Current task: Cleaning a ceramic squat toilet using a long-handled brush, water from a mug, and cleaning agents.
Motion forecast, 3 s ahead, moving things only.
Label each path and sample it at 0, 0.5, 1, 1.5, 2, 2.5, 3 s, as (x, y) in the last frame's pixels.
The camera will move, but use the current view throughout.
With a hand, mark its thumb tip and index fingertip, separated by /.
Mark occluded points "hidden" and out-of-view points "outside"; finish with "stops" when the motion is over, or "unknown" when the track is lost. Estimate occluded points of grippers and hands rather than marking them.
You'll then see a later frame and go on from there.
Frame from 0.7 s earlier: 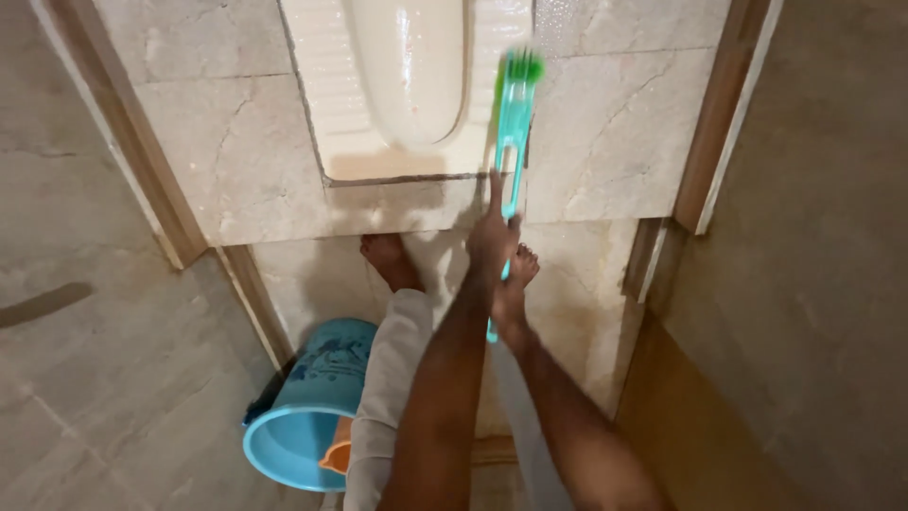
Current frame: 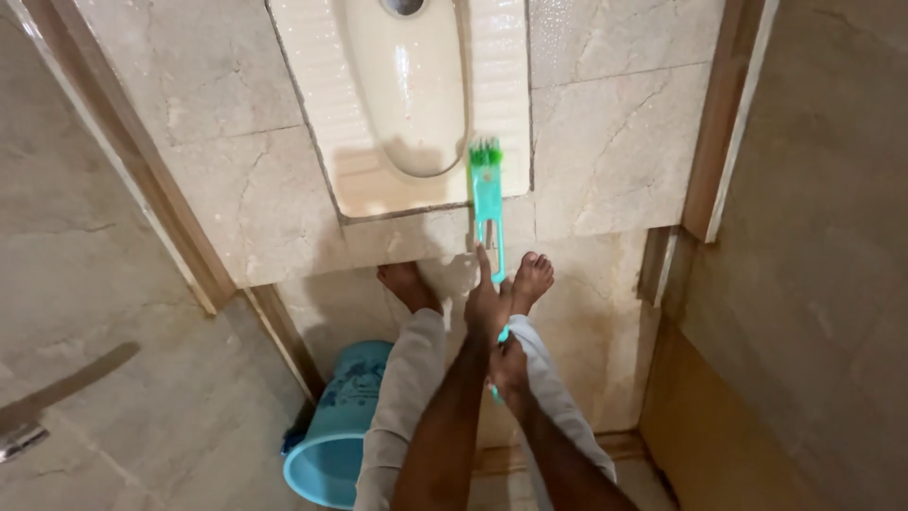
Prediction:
teal long-handled brush with green bristles: (491, 244) (505, 110) (494, 181) (500, 152) (496, 33) (509, 112) outside
left hand: (511, 278)/(473, 243) (523, 161)/(482, 113) (512, 216)/(471, 173) (521, 185)/(479, 145) (517, 85)/(473, 30) (527, 149)/(489, 102) (501, 27)/outside
right hand: (495, 340)/(496, 333) (490, 235)/(491, 228) (487, 280)/(486, 272) (499, 249)/(497, 256) (486, 155)/(484, 175) (501, 214)/(492, 222) (466, 121)/(464, 133)

